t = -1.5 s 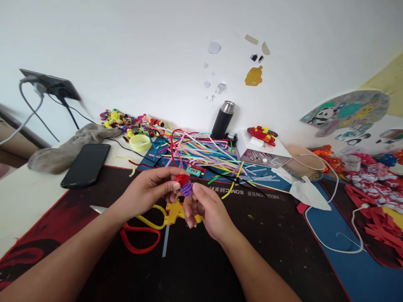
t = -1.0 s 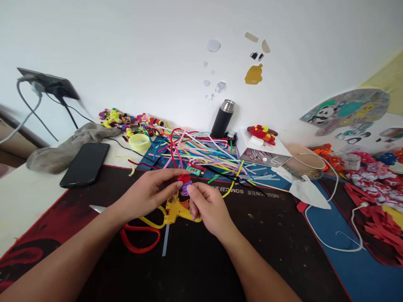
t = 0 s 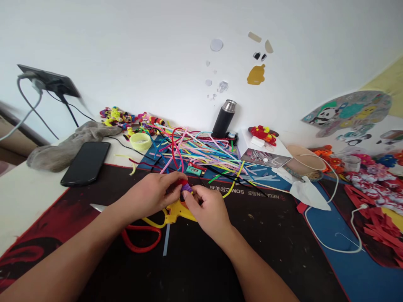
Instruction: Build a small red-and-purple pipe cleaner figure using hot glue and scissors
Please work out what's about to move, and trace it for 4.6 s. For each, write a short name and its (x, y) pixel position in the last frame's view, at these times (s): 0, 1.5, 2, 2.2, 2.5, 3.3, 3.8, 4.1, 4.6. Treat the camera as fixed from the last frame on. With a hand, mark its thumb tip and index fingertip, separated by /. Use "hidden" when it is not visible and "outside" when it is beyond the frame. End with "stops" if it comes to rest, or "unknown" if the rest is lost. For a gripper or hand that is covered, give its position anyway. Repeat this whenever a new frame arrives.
left hand: (182, 187)/(186, 182) (183, 188)/(185, 177) (186, 195)/(185, 187) (188, 199)/(184, 189) (188, 200)/(181, 192) (191, 198)/(183, 189) (192, 199)/(182, 190) (194, 190)/(182, 188) (189, 181)/(188, 179)
right hand: (184, 192)/(190, 205) (191, 183)/(187, 184) (192, 183)/(189, 188) (193, 182)/(188, 190) (192, 184)/(188, 192) (195, 181)/(190, 191) (195, 181)/(190, 193) (195, 179)/(196, 197) (194, 180)/(185, 200)

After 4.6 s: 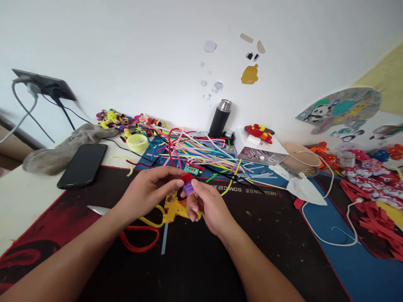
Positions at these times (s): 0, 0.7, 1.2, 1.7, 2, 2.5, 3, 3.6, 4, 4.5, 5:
right hand: (190, 178)/(182, 199) (184, 182)/(184, 199) (181, 184)/(181, 199) (184, 191)/(189, 200) (185, 193)/(189, 195) (185, 195)/(188, 196) (183, 189)/(190, 201) (187, 182)/(182, 194) stops

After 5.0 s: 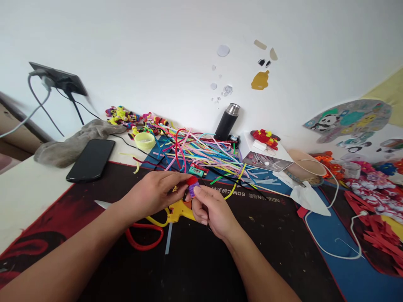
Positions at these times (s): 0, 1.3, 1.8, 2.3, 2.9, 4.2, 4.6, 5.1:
red and purple pipe cleaner figure: (193, 186) (185, 171) (189, 179) (187, 190) (185, 192) (187, 178) (190, 183) (190, 186)
left hand: (187, 184)/(192, 180) (187, 175)/(190, 163) (192, 182)/(185, 179) (189, 183)/(185, 180) (193, 185)/(185, 183) (196, 184)/(183, 171) (192, 183)/(191, 175) (192, 183)/(193, 181)
right hand: (194, 185)/(187, 201) (191, 185)/(185, 193) (200, 180)/(195, 177) (189, 193)/(191, 187) (187, 196)/(191, 192) (197, 181)/(193, 184) (194, 185)/(192, 193) (195, 186)/(192, 196)

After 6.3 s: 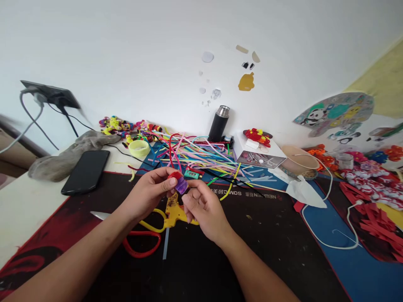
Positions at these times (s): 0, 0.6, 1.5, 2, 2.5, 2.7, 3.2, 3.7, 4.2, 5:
red and purple pipe cleaner figure: (179, 182) (183, 185) (182, 187) (178, 182) (183, 186) (183, 185) (184, 190) (184, 192) (183, 190) (180, 195)
left hand: (180, 180)/(179, 179) (186, 184)/(182, 185) (185, 187)/(183, 184) (180, 181)/(175, 181) (183, 184)/(178, 185) (184, 185)/(183, 183) (187, 189)/(192, 180) (182, 194)/(187, 188) (183, 191)/(186, 188) (182, 193)/(183, 186)
right hand: (182, 193)/(181, 188) (180, 194)/(182, 191) (190, 184)/(191, 203) (186, 189)/(181, 184) (179, 196)/(184, 191) (181, 194)/(183, 192) (187, 187)/(185, 202) (180, 196)/(184, 206) (182, 194)/(186, 208) (179, 194)/(178, 205)

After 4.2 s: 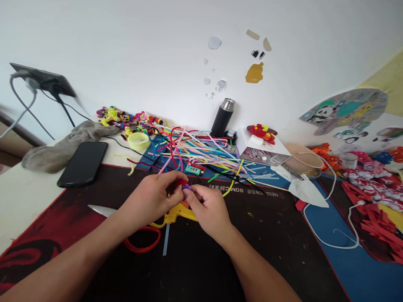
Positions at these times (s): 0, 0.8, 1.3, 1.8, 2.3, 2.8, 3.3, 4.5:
right hand: (183, 190)/(187, 204) (181, 190)/(179, 201) (182, 186)/(185, 203) (188, 184)/(190, 204) (189, 182)/(196, 204) (188, 183)/(198, 208) (188, 183)/(197, 206) (188, 183)/(195, 205)

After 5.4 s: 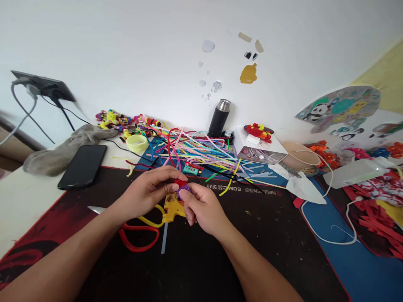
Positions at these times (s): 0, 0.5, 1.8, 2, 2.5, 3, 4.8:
left hand: (180, 184)/(186, 182) (183, 185)/(184, 181) (182, 184)/(185, 177) (183, 185)/(185, 179) (184, 187)/(186, 182) (182, 183)/(185, 177) (111, 156)/(83, 151)
right hand: (177, 188)/(181, 201) (176, 189)/(181, 200) (178, 187)/(179, 198) (182, 185)/(180, 197) (179, 188)/(183, 200) (187, 182)/(179, 198) (185, 186)/(181, 198)

